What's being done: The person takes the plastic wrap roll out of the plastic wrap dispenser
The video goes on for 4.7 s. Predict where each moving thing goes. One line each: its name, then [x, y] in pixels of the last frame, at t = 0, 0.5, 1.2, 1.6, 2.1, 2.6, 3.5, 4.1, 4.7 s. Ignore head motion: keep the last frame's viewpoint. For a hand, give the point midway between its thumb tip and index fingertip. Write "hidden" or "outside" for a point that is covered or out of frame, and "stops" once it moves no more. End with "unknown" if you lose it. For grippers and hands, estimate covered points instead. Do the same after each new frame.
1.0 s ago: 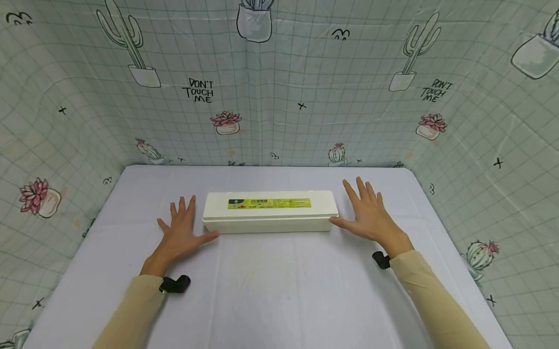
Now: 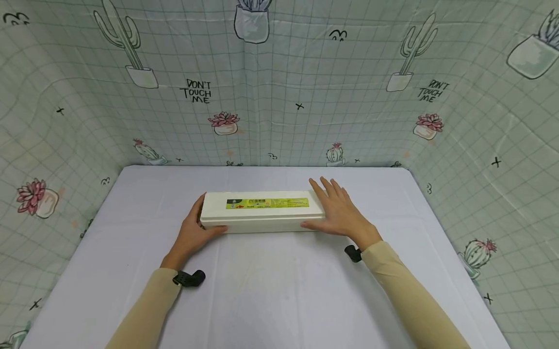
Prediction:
white dispenser lid with yellow-green label: [269, 205] [269, 205] [269, 203] [269, 203] [268, 203] [268, 200] [273, 195] [283, 195] [291, 195]
right hand: [308, 201] [302, 203] [298, 206] [299, 206] [298, 205] [298, 203] [305, 201] [314, 202] [320, 204]

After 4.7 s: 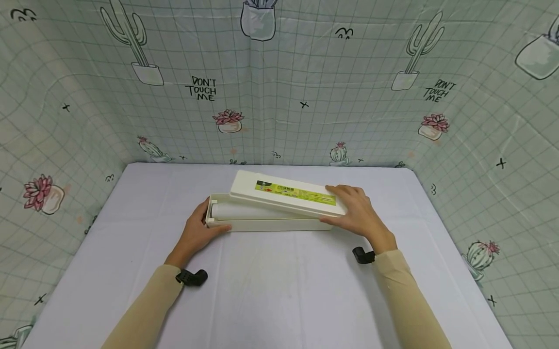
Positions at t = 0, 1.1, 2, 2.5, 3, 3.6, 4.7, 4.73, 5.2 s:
white dispenser lid with yellow-green label: [295, 194] [313, 191] [323, 190] [328, 189] [335, 187] [342, 185] [352, 186] [352, 186] [360, 187]
right hand: [324, 203] [341, 202] [349, 203] [355, 201] [361, 200] [368, 199] [377, 201] [377, 201] [383, 203]

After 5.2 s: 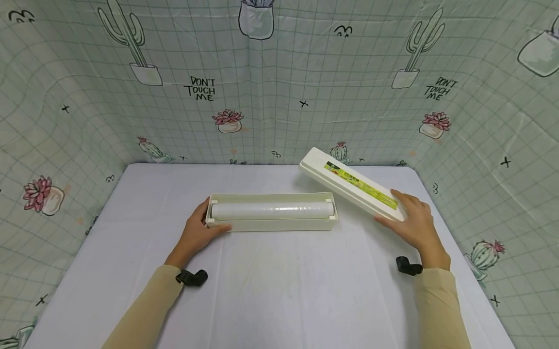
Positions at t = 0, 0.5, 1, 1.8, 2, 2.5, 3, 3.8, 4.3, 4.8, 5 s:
white dispenser lid with yellow-green label: [360, 186] [365, 187] [371, 190] [380, 193] [383, 194] [386, 194] [391, 196] [396, 198] stops
right hand: [384, 202] [389, 203] [393, 206] [403, 211] [406, 212] [408, 213] [412, 215] [416, 217] stops

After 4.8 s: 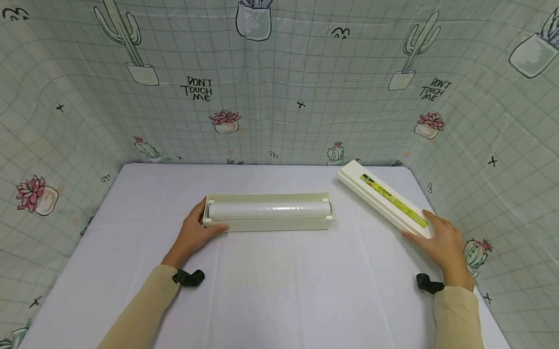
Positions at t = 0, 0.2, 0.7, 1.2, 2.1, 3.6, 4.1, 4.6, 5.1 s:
right hand: [413, 220] [412, 220] [414, 221] [415, 221] [415, 222] [415, 221] [412, 217] [400, 206] [375, 201]

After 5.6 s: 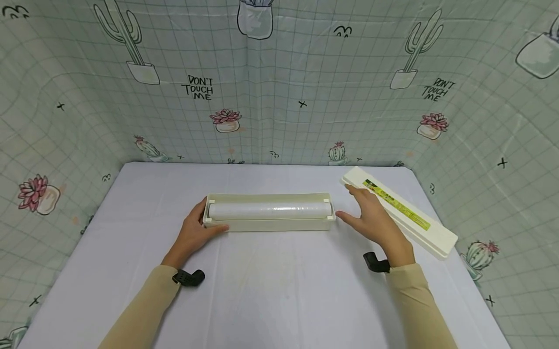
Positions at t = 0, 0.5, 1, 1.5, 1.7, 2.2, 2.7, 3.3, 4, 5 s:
right hand: [342, 199] [314, 205] [311, 206] [312, 207] [312, 208] [311, 208] [309, 211] [300, 214] [302, 212] [308, 211]

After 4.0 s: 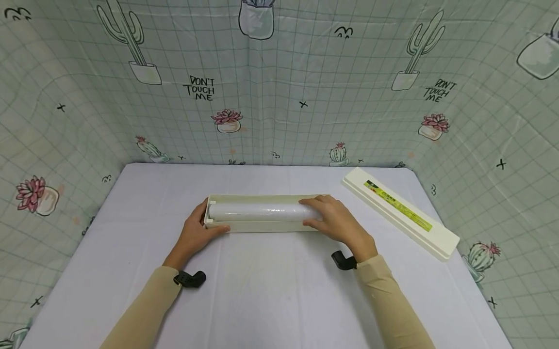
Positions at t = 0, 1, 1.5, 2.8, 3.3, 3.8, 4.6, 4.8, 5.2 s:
plastic wrap roll: [270, 211] [274, 207] [280, 205] [305, 195] [315, 192] [324, 191] [336, 191] [340, 191] [343, 193]
right hand: [303, 212] [309, 211] [316, 211] [339, 206] [349, 205] [356, 206] [365, 207] [368, 208] [371, 211]

